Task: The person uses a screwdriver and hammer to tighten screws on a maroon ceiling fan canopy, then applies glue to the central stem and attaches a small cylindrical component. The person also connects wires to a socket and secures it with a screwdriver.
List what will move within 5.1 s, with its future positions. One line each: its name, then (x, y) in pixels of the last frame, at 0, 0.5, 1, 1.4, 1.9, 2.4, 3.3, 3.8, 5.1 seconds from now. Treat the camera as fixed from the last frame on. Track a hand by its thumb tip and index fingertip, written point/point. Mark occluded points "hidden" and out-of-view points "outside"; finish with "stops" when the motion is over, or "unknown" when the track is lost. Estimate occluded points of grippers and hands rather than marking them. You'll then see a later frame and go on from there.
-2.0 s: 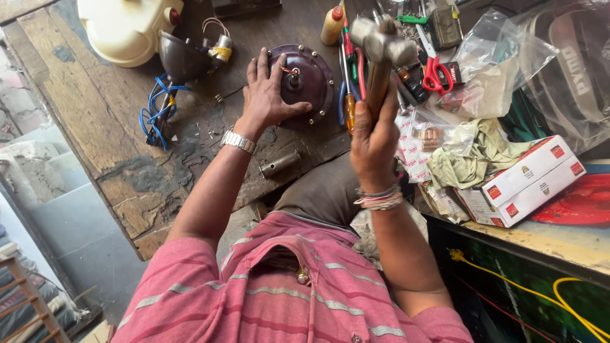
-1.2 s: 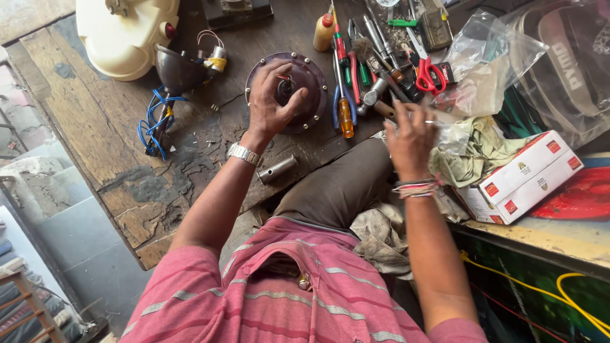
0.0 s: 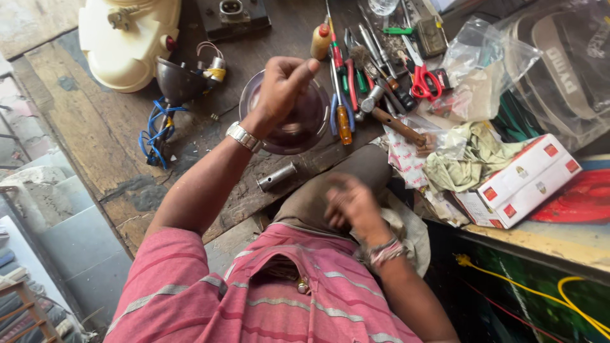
maroon round ceiling fan motor housing: (285, 111) (288, 109) (288, 103) (289, 102) (289, 102) (289, 102) (291, 102) (291, 97) (287, 95)
short steel tube: (277, 177) (277, 177) (277, 177) (277, 177) (280, 171) (190, 155) (204, 158) stops
black-handled screwdriver: (393, 84) (393, 84) (393, 84) (393, 84) (393, 84) (393, 84) (393, 84) (390, 79) (351, 51)
left hand: (315, 66)/(307, 90) (307, 63)/(299, 88) (309, 65)/(305, 83) (269, 113)/(261, 113) (284, 182)/(277, 166) (198, 159)/(185, 154) (306, 91)/(291, 66) (308, 87)/(291, 64) (308, 85)/(294, 60)
right hand: (330, 195)/(328, 182) (327, 162)/(333, 147) (322, 166)/(325, 157) (325, 164)/(326, 157) (324, 165)/(324, 159) (323, 166)/(324, 160) (338, 148)/(341, 140) (401, 96)/(398, 81) (343, 60)/(377, 19)

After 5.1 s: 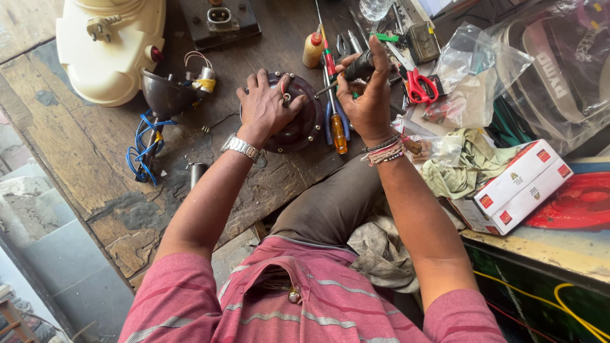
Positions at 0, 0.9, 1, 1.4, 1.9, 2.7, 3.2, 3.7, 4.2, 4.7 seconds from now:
black-handled screwdriver: (349, 73) (343, 73) (343, 73) (332, 70) (333, 67) (334, 59) (351, 87) (352, 93) (346, 92) (346, 87)
left hand: (303, 100)/(288, 74) (303, 101)/(288, 76) (304, 102)/(289, 76) (303, 101)/(288, 76) (299, 101)/(287, 77) (294, 97)/(282, 74) (291, 96)/(282, 68) (288, 95)/(276, 75) (288, 96)/(277, 74) (294, 97)/(276, 75)
right hand: (340, 78)/(376, 40) (334, 81)/(352, 43) (331, 81)/(347, 43) (329, 51)/(324, 44) (332, 26)/(319, 35) (319, 39)/(336, 19) (341, 83)/(381, 47) (335, 94)/(369, 61) (330, 94)/(348, 64) (360, 75)/(346, 82)

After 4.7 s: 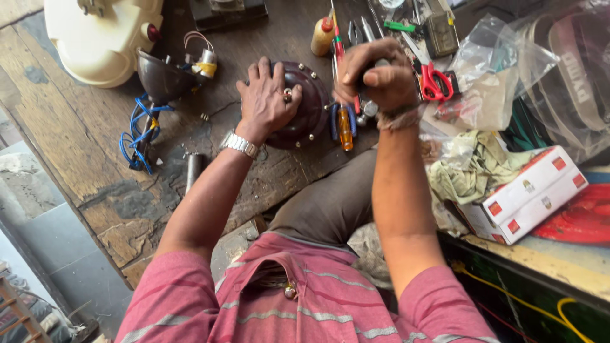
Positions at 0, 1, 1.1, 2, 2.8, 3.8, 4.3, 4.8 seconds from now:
black-handled screwdriver: (355, 84) (354, 72) (354, 81) (348, 75) (360, 83) (362, 101) (362, 103) (366, 95)
left hand: (298, 88)/(280, 64) (296, 89)/(283, 62) (297, 90)/(283, 62) (295, 91)/(281, 65) (295, 92)/(280, 61) (293, 99)/(286, 92) (305, 98)/(276, 53) (300, 92)/(269, 66)
right hand: (369, 71)/(354, 77) (356, 45)/(347, 54) (367, 50)/(359, 61) (334, 73)/(333, 65) (382, 50)/(379, 56) (343, 102)/(377, 69) (343, 106)/(379, 72) (351, 94)/(391, 69)

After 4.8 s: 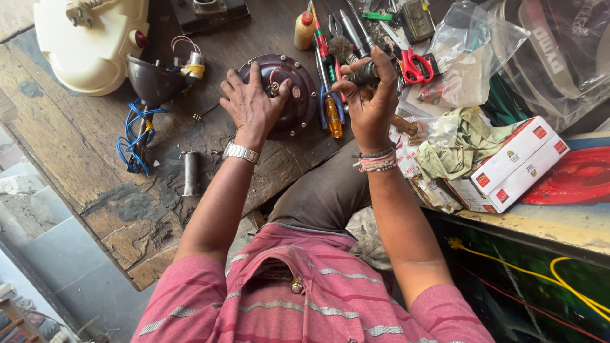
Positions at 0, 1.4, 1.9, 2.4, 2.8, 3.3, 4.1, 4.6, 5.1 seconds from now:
maroon round ceiling fan motor housing: (275, 96) (277, 95) (277, 94) (276, 94) (276, 94) (277, 94) (275, 99) (292, 127) (313, 140)
black-handled screwdriver: (353, 78) (328, 30) (329, 51) (334, 48) (329, 53) (334, 51) (403, 80) (395, 91) (395, 91)
left hand: (289, 84)/(256, 62) (285, 81)/(267, 56) (285, 80)/(271, 55) (286, 79)/(270, 55) (287, 80)/(271, 56) (286, 81)/(268, 53) (294, 73)/(290, 76) (281, 64)/(267, 91) (266, 15)/(260, 75)
right hand: (338, 79)/(375, 49) (350, 17)/(334, 29) (340, 49)/(337, 65) (354, 31)/(352, 48) (352, 61)/(351, 69) (377, 14)/(367, 38) (406, 99)/(414, 87) (332, 149)/(315, 132) (323, 127)/(297, 127)

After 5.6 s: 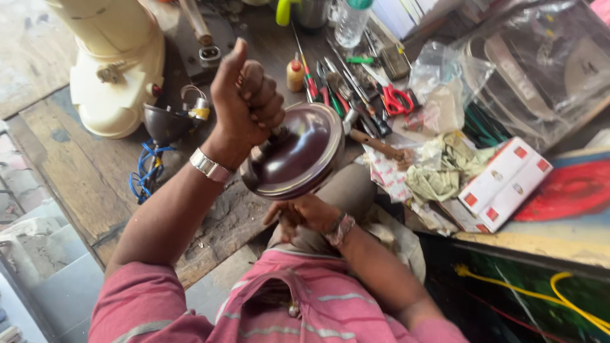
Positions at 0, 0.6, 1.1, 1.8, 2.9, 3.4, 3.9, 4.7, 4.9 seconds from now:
ball-peen hammer with wooden handle: (369, 140) (369, 140) (369, 140) (361, 125) (332, 138) (310, 147) (316, 142) (336, 137) (329, 134)
maroon round ceiling fan motor housing: (293, 151) (294, 150) (292, 151) (262, 128) (276, 143) (278, 151) (272, 134) (263, 132) (266, 138)
left hand: (236, 37)/(241, 91) (227, 56)/(238, 102) (273, 127)/(281, 106) (254, 117)/(293, 112) (276, 125)/(306, 124) (277, 125)/(305, 124) (273, 121)/(297, 119) (271, 131)/(295, 126) (288, 136)/(305, 129)
right hand: (285, 190)/(276, 213) (319, 167)/(303, 142) (327, 153)/(304, 135) (368, 136)/(365, 117) (326, 161)/(342, 129) (313, 164)/(321, 127) (318, 172)/(327, 139) (320, 165)/(331, 135) (326, 158)/(337, 126)

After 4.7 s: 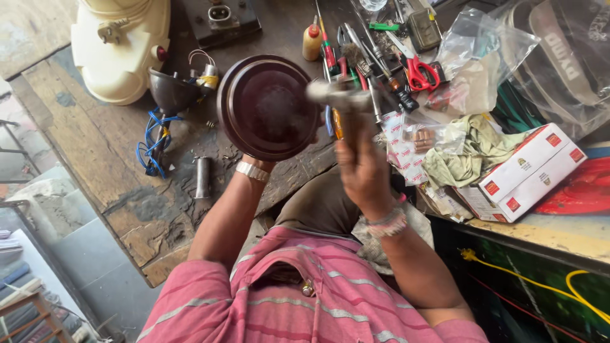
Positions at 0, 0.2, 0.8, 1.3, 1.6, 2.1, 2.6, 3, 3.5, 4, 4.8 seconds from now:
ball-peen hammer with wooden handle: (349, 116) (343, 114) (376, 100) (377, 116) stops
maroon round ceiling fan motor housing: (268, 108) (271, 114) (290, 121) (312, 143) (309, 151) (309, 175) (327, 147) (310, 148) (290, 123) (283, 114) (288, 108)
left hand: (276, 107)/(302, 100) (295, 111)/(313, 104) (274, 93)/(288, 87) (315, 100)/(313, 94) (286, 84)/(292, 103) (263, 93)/(293, 141) outside/(285, 63) (280, 7)/(314, 73) (305, 58)/(311, 85) (296, 71)/(301, 89) (271, 100)/(258, 77)
right hand: (329, 144)/(342, 111) (337, 137)/(350, 102) (377, 121)/(382, 91) (361, 127)/(320, 112) (367, 128)/(312, 118) (356, 134)/(302, 132) (348, 128)/(313, 137) (317, 158)/(308, 176) (298, 173)/(298, 167) (307, 169)/(303, 165) (312, 169)/(308, 165)

